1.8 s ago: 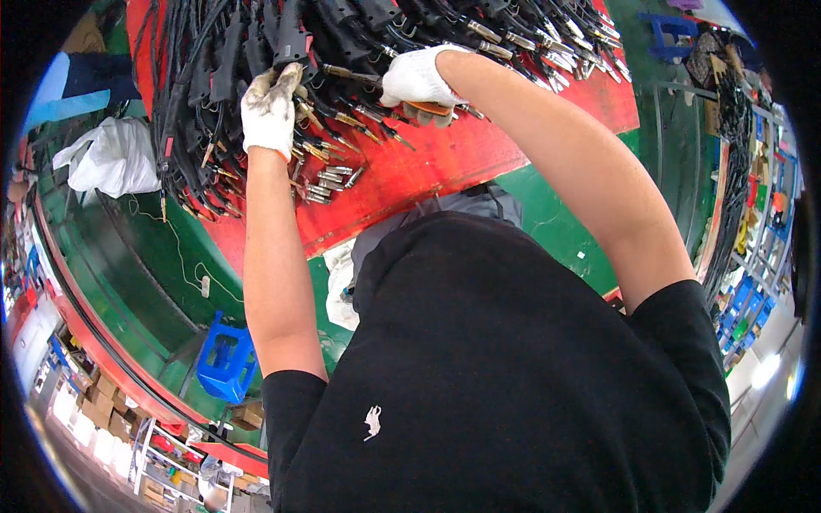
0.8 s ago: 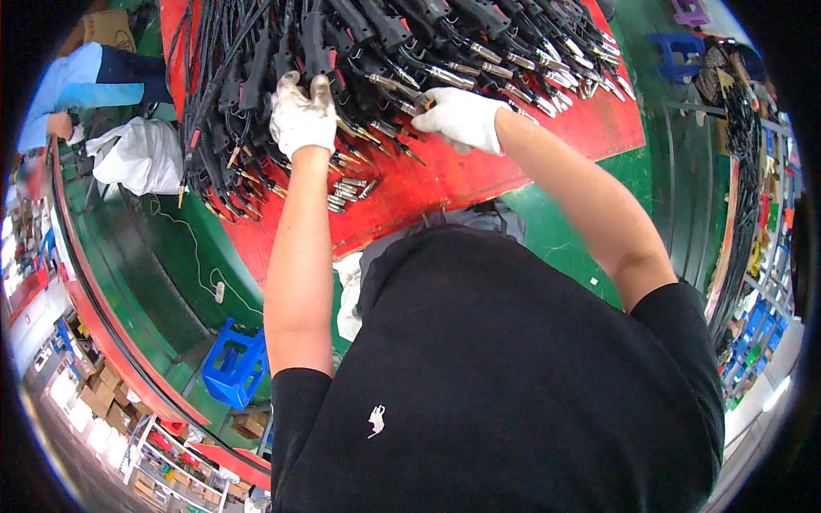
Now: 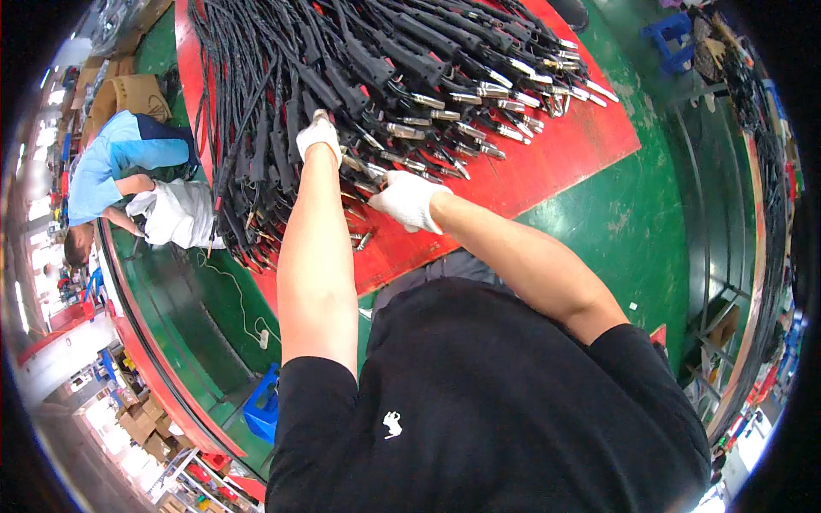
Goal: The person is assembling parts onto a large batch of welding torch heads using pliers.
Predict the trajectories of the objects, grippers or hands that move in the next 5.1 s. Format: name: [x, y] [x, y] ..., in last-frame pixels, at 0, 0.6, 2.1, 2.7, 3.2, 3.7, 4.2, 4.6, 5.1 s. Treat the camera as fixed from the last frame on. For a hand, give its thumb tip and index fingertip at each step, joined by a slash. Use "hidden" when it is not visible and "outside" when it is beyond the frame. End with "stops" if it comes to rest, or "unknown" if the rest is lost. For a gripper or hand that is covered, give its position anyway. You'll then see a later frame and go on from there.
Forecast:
orange-handled needle-nose pliers: [380, 185] [399, 185] [398, 184] [398, 179] [412, 177] [406, 128] [404, 107] [399, 85] [348, 117]
black welding torch with red trigger: [312, 113] [329, 121] [313, 113] [322, 111] [310, 116] [305, 78] [321, 52] [315, 41] [275, 97]
silver torch nozzle: [355, 165] [369, 167] [365, 164] [370, 170] [372, 157] [360, 99] [392, 50] [381, 19] [316, 92]
left hand: [314, 110]/[326, 128] [336, 109]/[335, 136] [335, 104]/[343, 119] [339, 112]/[339, 127] [338, 119]/[340, 111] [346, 94]/[339, 72] [358, 54]/[357, 44] [348, 33]/[347, 24] [300, 102]/[292, 88]
right hand: [374, 204]/[387, 207] [393, 205]/[397, 210] [401, 201]/[415, 197] [422, 190]/[425, 183] [414, 194]/[420, 193] [410, 130]/[410, 142] [404, 100]/[394, 116] [388, 85]/[386, 98] [335, 123]/[335, 134]

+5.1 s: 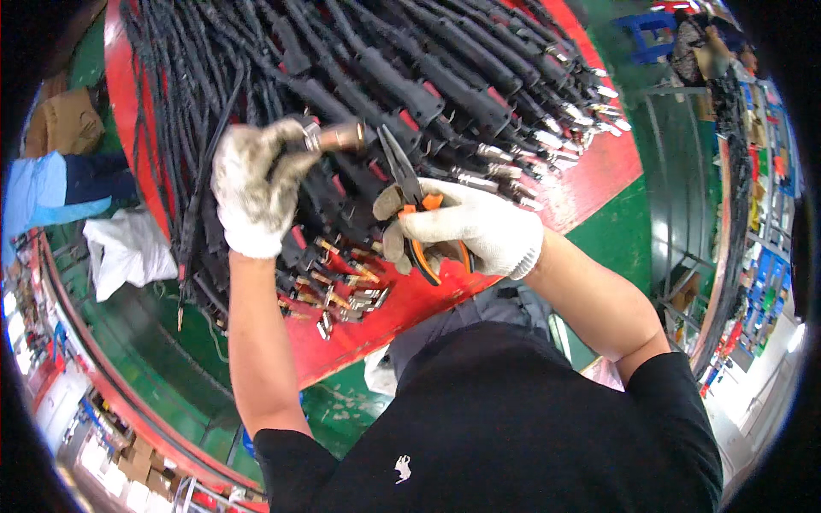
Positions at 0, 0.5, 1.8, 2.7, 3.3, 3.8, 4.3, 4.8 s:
orange-handled needle-nose pliers: [416, 201] [394, 269] [373, 341] [390, 304] [456, 325] [433, 324] [439, 327] [441, 292]
black welding torch with red trigger: [269, 144] [313, 174] [292, 173] [305, 168] [323, 197] [320, 195] [296, 162] [309, 152]
silver torch nozzle: [336, 136] [375, 247] [324, 288] [348, 266] [381, 282] [377, 286] [342, 223] [370, 237]
left hand: [311, 151]/[298, 130] [327, 219]/[330, 203] [274, 179]/[293, 221] [304, 146]/[310, 185] [339, 172]/[333, 185] [311, 179]/[344, 184] [291, 145]/[315, 161] [305, 135]/[318, 151]
right hand: [408, 221]/[385, 216] [380, 292]/[366, 263] [369, 364]/[361, 357] [386, 334]/[408, 325] [438, 338]/[451, 334] [444, 328]/[429, 333] [430, 340]/[426, 338] [439, 320]/[433, 295]

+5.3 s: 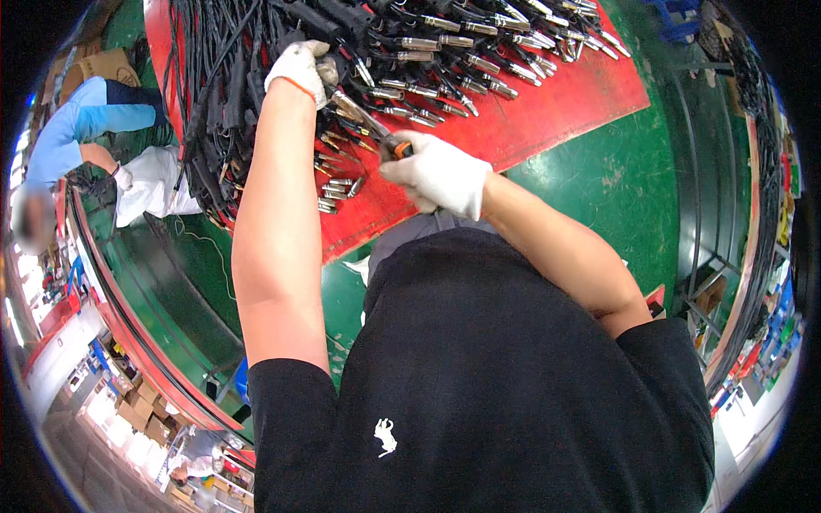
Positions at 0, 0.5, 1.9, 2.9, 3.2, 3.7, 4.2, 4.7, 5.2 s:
orange-handled needle-nose pliers: [395, 146] [520, 140] [440, 170] [380, 191] [383, 192] [385, 184] [410, 170] [414, 195] [442, 189]
black welding torch with red trigger: [305, 49] [277, 32] [275, 101] [293, 96] [294, 98] [295, 99] [265, 92] [276, 101] [276, 101]
silver torch nozzle: [346, 104] [491, 79] [399, 136] [328, 178] [332, 180] [334, 170] [359, 144] [352, 179] [334, 299]
left hand: [321, 41]/[325, 47] [278, 19]/[279, 25] [249, 115]/[283, 96] [275, 111]/[278, 100] [269, 103]/[281, 99] [273, 106]/[281, 100] [249, 108]/[255, 110] [325, 205]/[332, 195] [348, 291]/[350, 285]
right hand: [388, 163]/[390, 156] [499, 159]/[503, 157] [428, 191]/[433, 182] [370, 210]/[377, 202] [375, 209]/[381, 202] [374, 200]/[386, 196] [399, 188]/[406, 183] [412, 211]/[419, 210] [458, 196]/[452, 182]

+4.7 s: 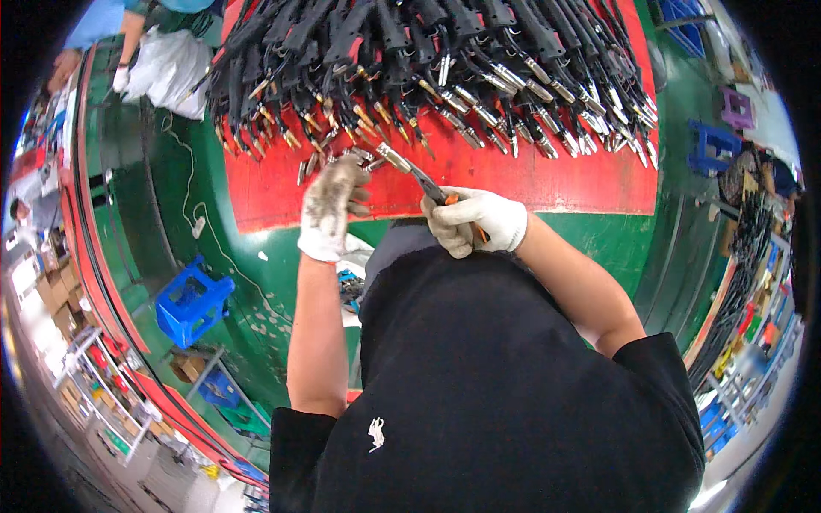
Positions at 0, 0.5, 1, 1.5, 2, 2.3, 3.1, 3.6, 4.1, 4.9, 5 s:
orange-handled needle-nose pliers: [445, 200] [455, 203] [474, 208] [517, 219] [510, 213] [513, 211] [516, 207] [511, 207] [522, 204] [491, 201] [492, 201]
silver torch nozzle: [395, 158] [301, 259] hidden hidden hidden hidden hidden hidden hidden hidden hidden
handful of silver nozzles: [358, 159] [358, 159] [358, 159] [341, 159] [336, 166] [333, 161] [346, 151] [344, 146] [330, 148] [321, 315] [331, 315]
left hand: [348, 168]/[356, 160] [318, 256]/[322, 252] [326, 218]/[295, 223] [384, 143]/[339, 137] [353, 158]/[341, 156] [354, 154]/[340, 154] [356, 142]/[356, 143] [356, 139]/[348, 139] [350, 138]/[338, 130] [326, 304]/[315, 308] [320, 319]/[307, 325]
right hand: [438, 214]/[442, 215] [468, 216]/[466, 201] [481, 220]/[482, 202] [519, 234]/[523, 218] [515, 228]/[517, 215] [520, 226]/[521, 213] [518, 223]/[519, 208] [513, 224]/[513, 206] [525, 219]/[526, 206] [499, 209]/[493, 192] [494, 210]/[486, 191]

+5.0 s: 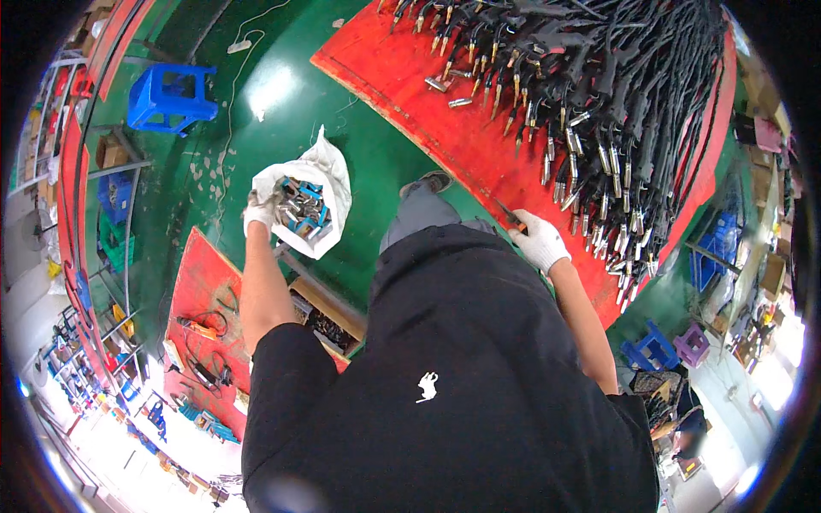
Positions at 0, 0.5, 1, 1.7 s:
orange-handled needle-nose pliers: [517, 223] [523, 226] [525, 252] [530, 245]
left hand: [278, 195]/[259, 192] [431, 125]/[422, 82] [457, 98]/[452, 63] [447, 100]/[444, 93]
right hand: [515, 230]/[518, 214] [520, 238]/[524, 226] [521, 266]/[526, 257] [526, 257]/[531, 246]

